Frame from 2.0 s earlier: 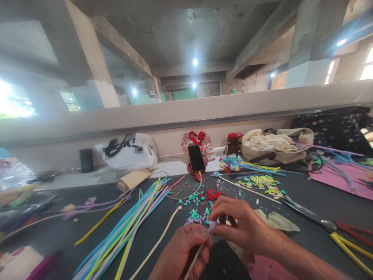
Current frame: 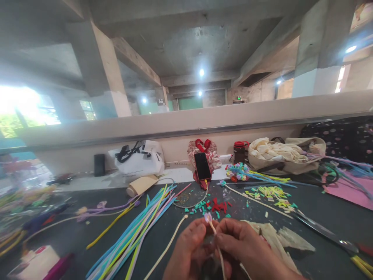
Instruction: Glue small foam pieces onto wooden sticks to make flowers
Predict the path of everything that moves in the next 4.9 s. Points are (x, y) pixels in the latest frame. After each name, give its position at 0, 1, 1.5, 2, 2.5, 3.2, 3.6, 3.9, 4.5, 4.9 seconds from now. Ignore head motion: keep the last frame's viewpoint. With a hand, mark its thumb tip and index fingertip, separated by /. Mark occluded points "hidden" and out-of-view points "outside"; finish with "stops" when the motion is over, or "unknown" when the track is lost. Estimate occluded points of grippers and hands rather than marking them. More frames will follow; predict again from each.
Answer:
cream stick with lilac foam flower tip: (220, 250) (220, 257) (220, 258) (221, 258) (220, 256) (213, 265) (211, 267) (209, 269) (210, 275) (210, 277)
left hand: (204, 223)/(213, 224) (204, 224)/(206, 227) (206, 225)/(206, 232) (207, 227)/(203, 234) (196, 218)/(202, 217) (212, 234)/(212, 238) (218, 239)/(210, 249) (217, 239)/(211, 248) (216, 239)/(215, 252) (217, 238)/(214, 255)
right hand: (211, 237)/(216, 247) (212, 244)/(217, 251) (213, 246)/(218, 251) (213, 248)/(219, 254) (213, 248)/(216, 254) (212, 243)/(217, 256) (225, 224)/(228, 231) (226, 229)/(225, 231) (222, 233)/(220, 237) (218, 231)/(223, 241)

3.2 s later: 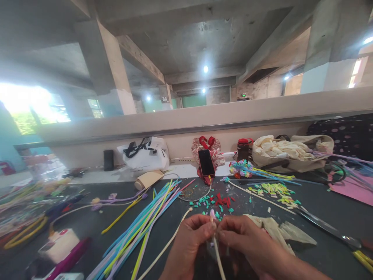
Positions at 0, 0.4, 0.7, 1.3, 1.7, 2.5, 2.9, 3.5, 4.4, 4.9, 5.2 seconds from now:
cream stick with lilac foam flower tip: (217, 250) (215, 253) (213, 255) (213, 259) (213, 261) (212, 258) (211, 251) (210, 256) (211, 254) (208, 251) (215, 253)
left hand: (216, 224)/(215, 228) (221, 229)/(213, 237) (220, 228)/(214, 236) (219, 229)/(218, 240) (220, 228)/(218, 243) (217, 225)/(216, 240) (217, 221)/(213, 232) (223, 228)/(221, 238) (225, 227)/(219, 239) (220, 225)/(222, 239) (227, 234)/(227, 251)
right hand: (216, 232)/(220, 244) (228, 216)/(231, 221) (229, 220)/(228, 222) (225, 223)/(223, 228) (221, 222)/(226, 231) (222, 221)/(223, 233) (222, 222)/(224, 235) (228, 235)/(217, 215) (227, 217)/(218, 214) (229, 216)/(228, 221) (232, 245)/(220, 224)

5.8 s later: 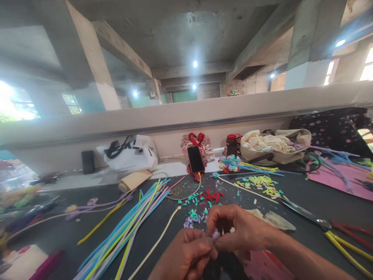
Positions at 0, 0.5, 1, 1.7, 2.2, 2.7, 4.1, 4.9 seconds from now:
cream stick with lilac foam flower tip: (204, 259) (203, 255) (201, 254) (198, 255) (196, 257) (196, 257) (195, 254) (193, 252)
left hand: (215, 240)/(214, 258) (216, 235)/(215, 254) (215, 233)/(209, 241) (214, 234)/(209, 243) (211, 222)/(209, 237) (211, 225)/(208, 242) (208, 225)/(208, 248) (207, 220)/(207, 238)
right hand: (219, 251)/(212, 238) (222, 248)/(205, 224) (222, 245)/(207, 226) (213, 235)/(209, 229) (212, 233)/(209, 229) (212, 234)/(208, 226) (213, 230)/(210, 230) (218, 216)/(211, 213)

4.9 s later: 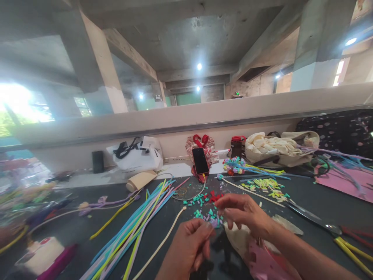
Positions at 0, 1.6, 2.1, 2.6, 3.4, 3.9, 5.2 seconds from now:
cream stick with lilac foam flower tip: (200, 250) (183, 238) (190, 263) (196, 266) outside (185, 260) (194, 247)
left hand: (213, 220)/(212, 238) (184, 212)/(193, 212) (171, 264)/(184, 228) (189, 248)/(191, 224) (170, 222)/(177, 223) (192, 209)/(198, 212) (202, 218)/(205, 222)
right hand: (224, 216)/(216, 213) (185, 239)/(190, 242) unknown

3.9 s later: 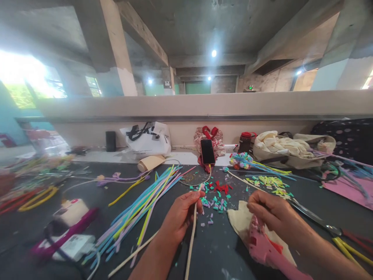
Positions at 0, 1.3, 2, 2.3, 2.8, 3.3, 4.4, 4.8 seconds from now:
cream stick with lilac foam flower tip: (193, 232) (201, 223) (212, 227) (213, 229) (211, 229) (215, 231) (193, 232) (194, 235)
left hand: (202, 192)/(206, 196) (210, 200)/(212, 205) (214, 208)/(214, 213) (216, 214)/(213, 218) (214, 207)/(213, 217) (217, 215)/(219, 214) (203, 198)/(200, 207) (204, 199)/(202, 206)
right hand: (248, 205)/(254, 215) (241, 205)/(243, 205) (224, 217)/(214, 211) (224, 216)/(218, 218) (229, 204)/(238, 213) (227, 212)/(223, 212) (214, 221)/(210, 226) (222, 209)/(218, 211)

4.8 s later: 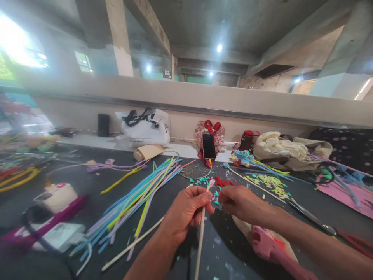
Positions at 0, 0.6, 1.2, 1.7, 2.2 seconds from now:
cream stick with lilac foam flower tip: (202, 230) (203, 231) (211, 226) (207, 219) (241, 239)
pink hot glue gun: (274, 250) (274, 250) (274, 246) (285, 212) (316, 219)
cream cloth rag: (256, 232) (256, 232) (256, 232) (255, 215) (263, 221)
left hand: (213, 193)/(210, 201) (215, 193)/(211, 202) (216, 194)/(213, 202) (216, 194)/(214, 204) (260, 234)/(252, 238)
right hand: (227, 205)/(221, 207) (236, 205)/(236, 209) (280, 254)/(275, 249) (280, 213)/(268, 223) (303, 216)/(288, 227)

